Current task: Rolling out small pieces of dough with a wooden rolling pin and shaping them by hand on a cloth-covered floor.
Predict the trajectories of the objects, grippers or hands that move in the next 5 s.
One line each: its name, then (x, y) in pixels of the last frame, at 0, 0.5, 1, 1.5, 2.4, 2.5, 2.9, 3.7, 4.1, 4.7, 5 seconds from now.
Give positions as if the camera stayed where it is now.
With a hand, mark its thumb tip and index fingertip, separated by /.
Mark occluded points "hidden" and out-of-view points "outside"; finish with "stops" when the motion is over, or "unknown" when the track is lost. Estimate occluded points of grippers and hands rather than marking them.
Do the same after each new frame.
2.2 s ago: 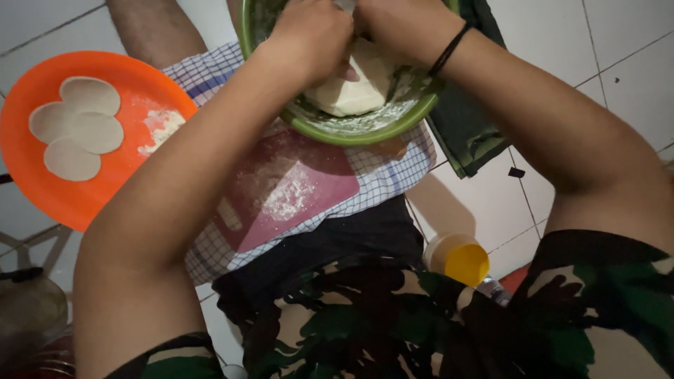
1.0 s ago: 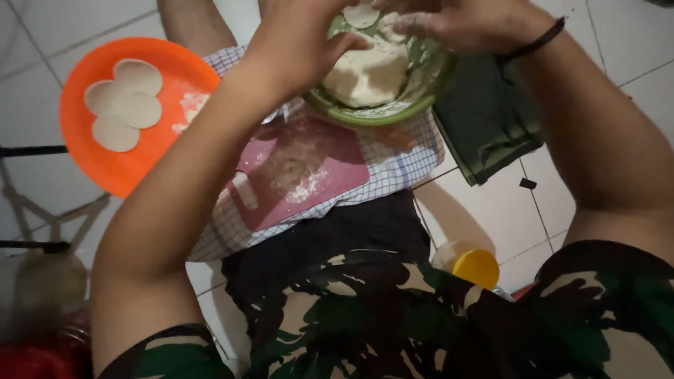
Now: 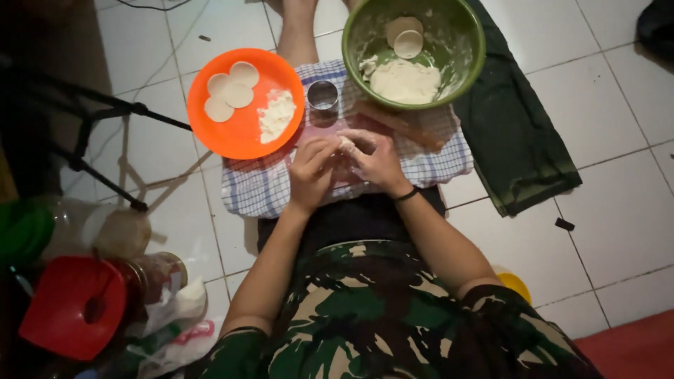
small piece of white dough: (345, 142) (343, 147) (341, 152) (337, 145) (340, 147) (341, 146) (340, 144) (338, 145) (330, 140) stops
right hand: (337, 146)/(336, 134) (337, 155)/(337, 147) (342, 155)/(339, 146) (346, 150)/(337, 137) (345, 154)/(338, 142) (344, 153)/(338, 141) (343, 151)/(343, 132) (346, 154)/(342, 148) (386, 61)/(391, 57) (379, 72)/(375, 69) (378, 74)/(375, 71)

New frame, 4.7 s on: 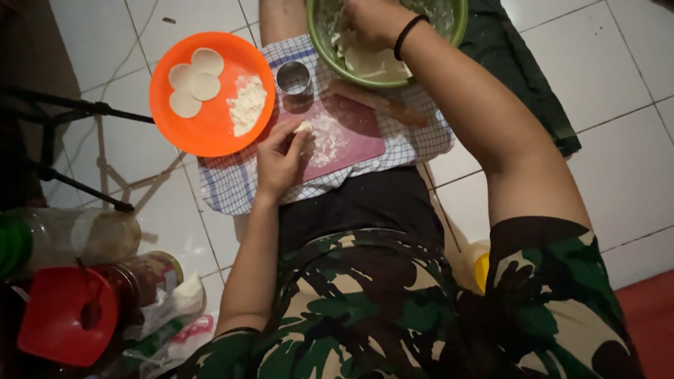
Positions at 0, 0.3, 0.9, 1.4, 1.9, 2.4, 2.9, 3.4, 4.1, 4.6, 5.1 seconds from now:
small piece of white dough: (304, 127) (305, 129) (302, 129) (305, 130) (301, 137) (309, 139) (312, 128) (316, 133) (317, 138) (314, 131) (312, 138)
left hand: (305, 137)/(304, 122) (306, 138)/(305, 122) (304, 139)/(304, 123) (308, 145)/(303, 121) (311, 139)/(304, 124) (312, 138)/(306, 131) (309, 134)/(305, 124) (311, 137)/(302, 117) (317, 139)/(313, 133) (315, 131)/(309, 118) (315, 137)/(309, 127)
right hand: (354, 38)/(349, 34) (354, 39)/(350, 36) (355, 27)/(344, 28) (317, 115)/(312, 108) (308, 149)/(301, 129) (310, 146)/(309, 138) (314, 137)/(308, 119) (317, 143)/(311, 122) (316, 143)/(316, 142) (311, 138)/(312, 121) (321, 141)/(316, 139)

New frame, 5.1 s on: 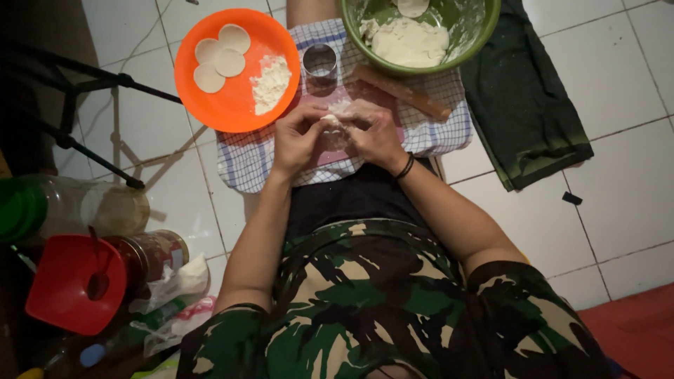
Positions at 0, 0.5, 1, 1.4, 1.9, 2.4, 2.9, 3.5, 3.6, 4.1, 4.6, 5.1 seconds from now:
small piece of white dough: (331, 121) (326, 115) (333, 106) (332, 111) (331, 108) (327, 111) (329, 107) (326, 107) (327, 107) (330, 103) (331, 109) (331, 111)
left hand: (333, 122)/(328, 111) (334, 118)/(325, 98) (327, 107)/(327, 94) (333, 110)/(330, 93) (328, 109)/(327, 100) (336, 117)/(328, 101) (325, 107)/(322, 96) (331, 112)/(327, 94) (331, 110)/(328, 97) (327, 107)/(323, 94) (329, 113)/(326, 104) (331, 111)/(329, 101)
right hand: (339, 125)/(335, 122) (331, 127)/(330, 107) (336, 114)/(334, 97) (339, 109)/(334, 106) (327, 124)/(327, 96) (332, 129)/(328, 116) (334, 113)/(332, 95) (329, 122)/(329, 103) (330, 121)/(329, 104) (332, 111)/(332, 95) (333, 121)/(333, 109) (334, 121)/(327, 113)

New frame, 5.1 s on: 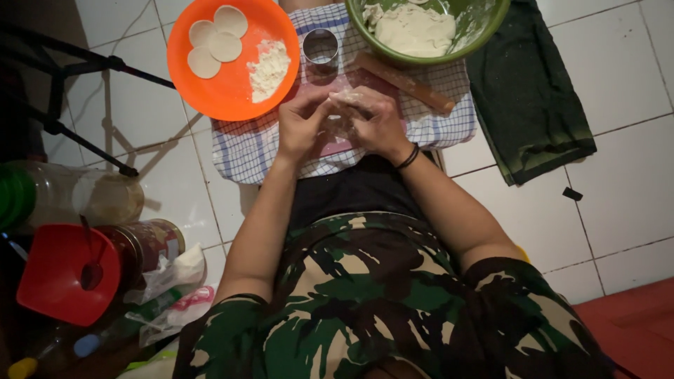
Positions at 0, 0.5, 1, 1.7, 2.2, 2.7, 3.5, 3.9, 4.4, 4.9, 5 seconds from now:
left hand: (335, 98)/(333, 87) (334, 95)/(331, 83) (330, 94)/(327, 80) (334, 95)/(330, 87) (333, 95)/(325, 74) (332, 99)/(333, 87) (330, 99)/(330, 85) (333, 95)/(330, 89) (335, 102)/(334, 81) (336, 101)/(333, 84) (336, 99)/(336, 89)
right hand: (338, 109)/(332, 100) (342, 98)/(340, 87) (338, 103)/(338, 81) (333, 110)/(333, 92) (333, 107)/(337, 84) (341, 109)/(334, 86) (343, 105)/(344, 81) (334, 106)/(336, 86) (344, 107)/(340, 88) (336, 113)/(335, 93) (336, 112)/(336, 97)

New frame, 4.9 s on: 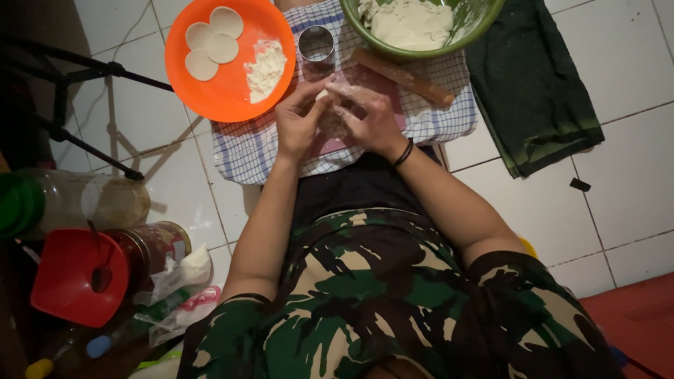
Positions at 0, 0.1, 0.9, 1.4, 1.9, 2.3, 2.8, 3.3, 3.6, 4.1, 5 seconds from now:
small piece of white dough: (323, 96) (326, 97) (327, 87) (330, 90) (332, 88) (327, 86) (327, 85) (328, 92) (324, 93) (326, 100) (339, 102)
right hand: (332, 111)/(330, 90) (331, 109)/(330, 95) (339, 101)/(335, 75) (338, 107)/(332, 76) (334, 103)/(334, 75) (334, 107)/(330, 74) (337, 101)/(334, 78) (334, 101)/(331, 87) (326, 112)/(327, 85) (327, 123)/(325, 99) (331, 120)/(332, 87)

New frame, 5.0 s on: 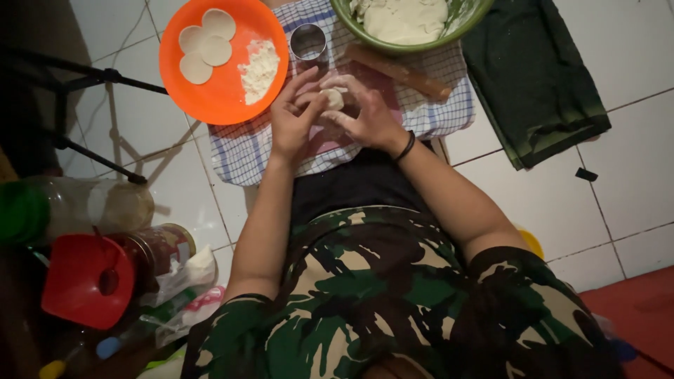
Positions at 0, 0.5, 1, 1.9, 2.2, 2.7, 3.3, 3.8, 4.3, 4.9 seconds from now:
small piece of white dough: (333, 99) (330, 101) (333, 105) (335, 112) (334, 113) (333, 112) (335, 110) (332, 107) (325, 99) (321, 94)
left hand: (325, 102)/(316, 72) (330, 108)/(314, 69) (327, 108)/(313, 70) (332, 114)/(321, 69) (332, 113)/(322, 71) (332, 111)/(320, 70) (333, 115)/(321, 72) (332, 111)/(321, 71) (321, 99)/(324, 80) (312, 92)/(322, 73)
right hand: (326, 118)/(325, 85) (333, 122)/(318, 93) (334, 122)/(320, 93) (335, 126)/(321, 102) (332, 128)/(318, 100) (334, 125)/(319, 98) (337, 126)/(320, 103) (336, 124)/(319, 99) (338, 108)/(329, 90) (331, 106)/(327, 81)

